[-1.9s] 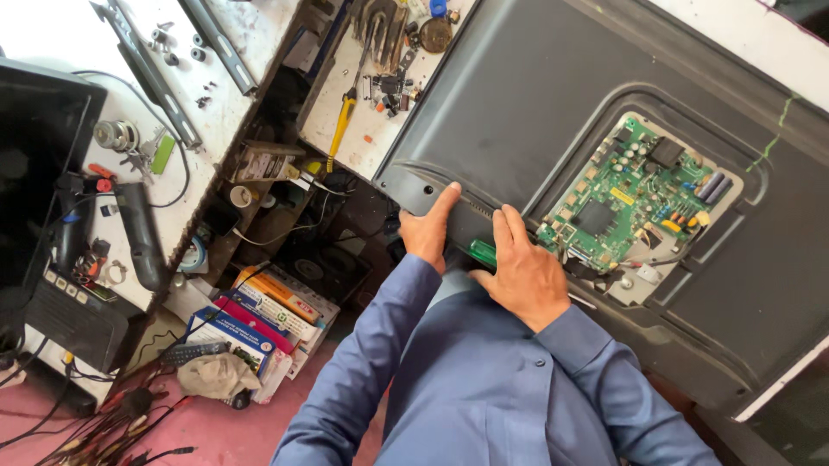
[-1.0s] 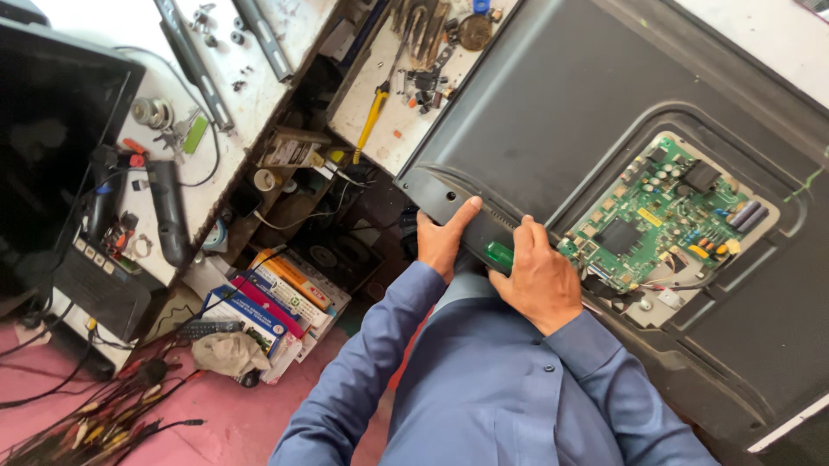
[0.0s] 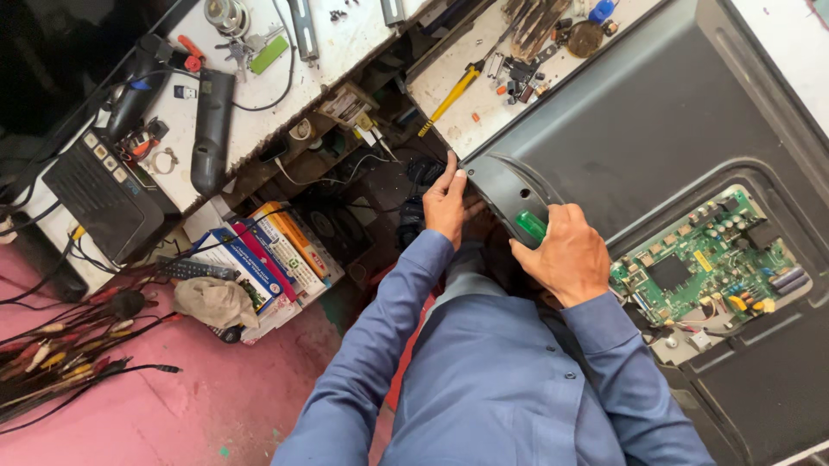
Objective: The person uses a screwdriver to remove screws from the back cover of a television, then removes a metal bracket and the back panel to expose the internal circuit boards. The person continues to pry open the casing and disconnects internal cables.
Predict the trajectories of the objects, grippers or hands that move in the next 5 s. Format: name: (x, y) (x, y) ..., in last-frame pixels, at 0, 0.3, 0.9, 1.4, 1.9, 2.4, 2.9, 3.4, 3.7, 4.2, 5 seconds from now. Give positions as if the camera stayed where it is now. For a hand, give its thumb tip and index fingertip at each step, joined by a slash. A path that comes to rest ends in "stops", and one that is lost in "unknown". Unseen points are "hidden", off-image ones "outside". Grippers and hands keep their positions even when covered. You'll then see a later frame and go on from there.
green-handled screwdriver: (534, 228) (544, 241) (702, 372) (682, 426) (682, 418) outside outside outside outside (790, 455) outside
long black TV speaker cover panel: (609, 326) (615, 343) (586, 303) (584, 311) (589, 310) (593, 320) (593, 320) (617, 342) (623, 346) (640, 361) (680, 385)
left hand: (461, 175)/(454, 154) (474, 204)/(468, 158) (503, 240)/(554, 208) (505, 222)/(542, 200) (504, 229)/(544, 197) (541, 273)/(579, 247) (633, 391)/(604, 376) (669, 393)/(638, 379) (667, 388)/(639, 377) (666, 387)/(642, 376) outside/(644, 461)
right hand: (515, 240)/(549, 215) (520, 250)/(556, 212) (679, 356)/(701, 359) (651, 420)/(710, 401) (666, 412)/(708, 404) (738, 454)/(763, 453) outside outside outside (811, 451)/(815, 454) outside

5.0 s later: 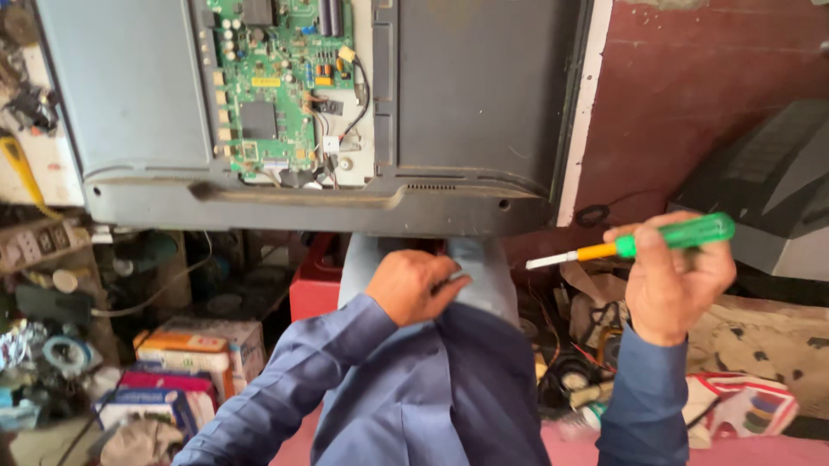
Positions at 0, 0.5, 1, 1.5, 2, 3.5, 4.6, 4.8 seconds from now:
green-handled screwdriver: (624, 246) (495, 281) (443, 278) (425, 260) (400, 270) (385, 279) (411, 260) (406, 258)
left hand: (467, 283)/(455, 275) (463, 286)/(483, 265) (434, 265)/(447, 266) (422, 237)/(432, 239) (379, 221)/(381, 224) (370, 279)/(381, 264) (396, 212)/(402, 194) (391, 205)/(397, 191)
right hand: (648, 233)/(659, 232) (504, 300)/(523, 290) (441, 294)/(448, 274) (422, 286)/(424, 266) (399, 296)/(404, 278) (391, 286)/(395, 279) (397, 297)/(403, 275) (394, 300)/(400, 273)

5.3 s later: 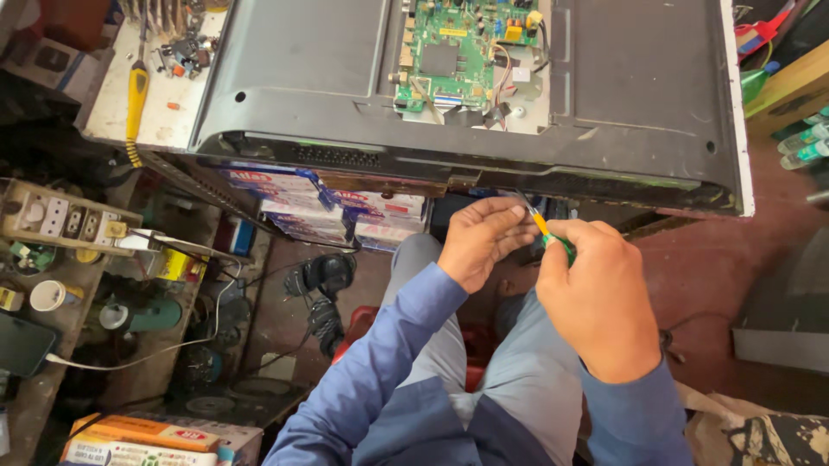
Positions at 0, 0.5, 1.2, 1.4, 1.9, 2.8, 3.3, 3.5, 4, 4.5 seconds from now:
green-handled screwdriver: (544, 230) (550, 195) (543, 231) (536, 242) (518, 253) (556, 219) (526, 250) (528, 250) (561, 252) (577, 223)
left hand: (513, 209)/(520, 205) (483, 191)/(476, 163) (480, 175)/(468, 123) (479, 176)/(469, 121) (478, 176)/(473, 119) (479, 173)/(472, 114) stops
right hand: (557, 242)/(552, 225) (567, 186)/(556, 189) (554, 241)/(552, 226) (543, 256)/(545, 237) (514, 276)/(521, 256) (569, 223)/(559, 219) (527, 270)/(531, 251) (529, 271)/(534, 253) (567, 267)/(569, 248) (587, 223)/(581, 215)

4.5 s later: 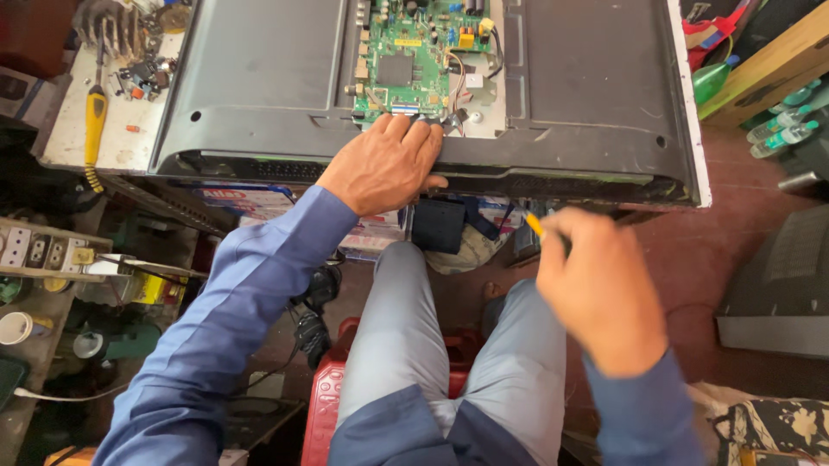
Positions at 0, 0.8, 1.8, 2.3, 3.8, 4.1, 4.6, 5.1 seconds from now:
green-handled screwdriver: (539, 229) (517, 258) (535, 191) (520, 257) (395, 256) (399, 245) (407, 200) (403, 227)
long black TV speaker cover panel: (425, 154) (424, 151) (425, 154) (430, 156) (413, 155) (418, 157) (416, 158) (412, 167)
left hand: (442, 183)/(434, 126) (445, 186)/(434, 130) (473, 178)/(443, 146) (471, 180)/(443, 145) (329, 189)/(307, 121) (335, 186)/(309, 117) (337, 188)/(311, 118) (336, 191)/(313, 126)
right hand: (547, 229)/(543, 221) (516, 283)/(520, 262) (551, 183)/(554, 195) (523, 279)/(525, 260) (391, 283)/(397, 258) (396, 272)/(405, 246) (417, 205)/(426, 211) (398, 240)/(407, 225)

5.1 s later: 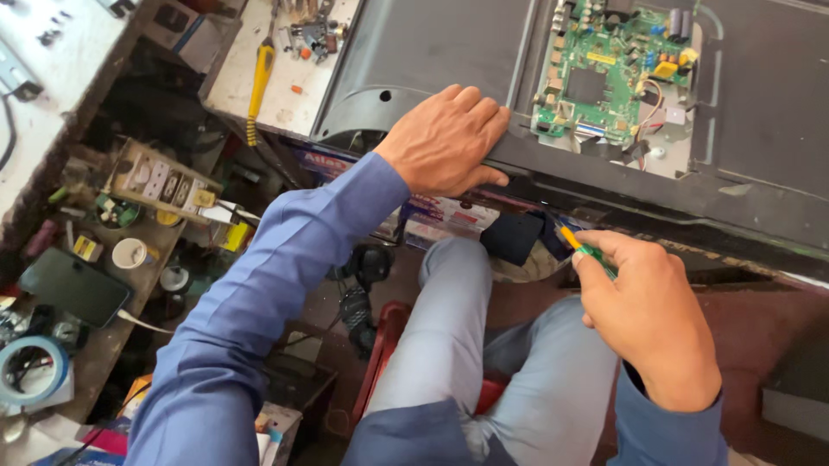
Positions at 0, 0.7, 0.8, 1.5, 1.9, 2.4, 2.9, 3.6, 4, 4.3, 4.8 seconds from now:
green-handled screwdriver: (578, 246) (620, 235) (613, 244) (459, 244) (446, 236) (421, 220) (431, 186) (577, 244) (729, 347) (774, 365) (771, 345)
long black TV speaker cover panel: (596, 185) (597, 187) (600, 186) (590, 185) (589, 182) (578, 183) (579, 184) (590, 189) (566, 184) (559, 183) (645, 192)
left hand: (503, 189)/(500, 117) (503, 186)/(499, 119) (505, 187)/(499, 121) (365, 144)/(361, 93) (376, 151)/(369, 88) (393, 139)/(374, 90) (396, 138)/(374, 89) (395, 146)/(385, 79) (388, 127)/(388, 78) (399, 98)/(389, 77) (671, 231)/(697, 173)
right hand: (577, 259)/(575, 243) (634, 254)/(620, 237) (626, 259)/(614, 240) (465, 269)/(465, 238) (448, 255)/(451, 225) (416, 228)/(420, 218) (437, 189)/(444, 199) (599, 266)/(580, 238) (729, 367)/(729, 339) (766, 382)/(786, 362) (763, 358)/(782, 339)

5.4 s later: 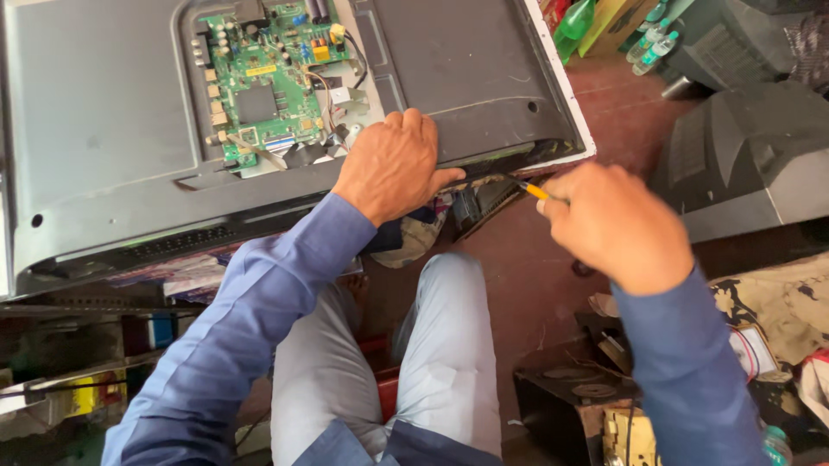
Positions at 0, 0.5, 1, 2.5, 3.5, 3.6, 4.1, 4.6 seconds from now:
green-handled screwdriver: (541, 194) (529, 173) (554, 187) (506, 108) (523, 132) (528, 127) (537, 62) (578, 40)
long black TV speaker cover panel: (311, 192) (299, 191) (304, 184) (326, 199) (325, 212) (330, 206) (335, 173) (313, 144)
left hand: (460, 176)/(416, 142) (457, 176)/(413, 138) (461, 172)/(415, 134) (144, 296)/(92, 208) (132, 292)/(102, 210) (127, 293)/(106, 210) (103, 229)/(104, 191) (103, 171)/(104, 176)
right hand: (544, 206)/(547, 206) (538, 174)/(545, 180) (562, 200)/(562, 193) (531, 173)/(520, 112) (534, 185)/(529, 126) (541, 186)/(534, 127) (547, 119)/(532, 91) (543, 112)/(557, 67)

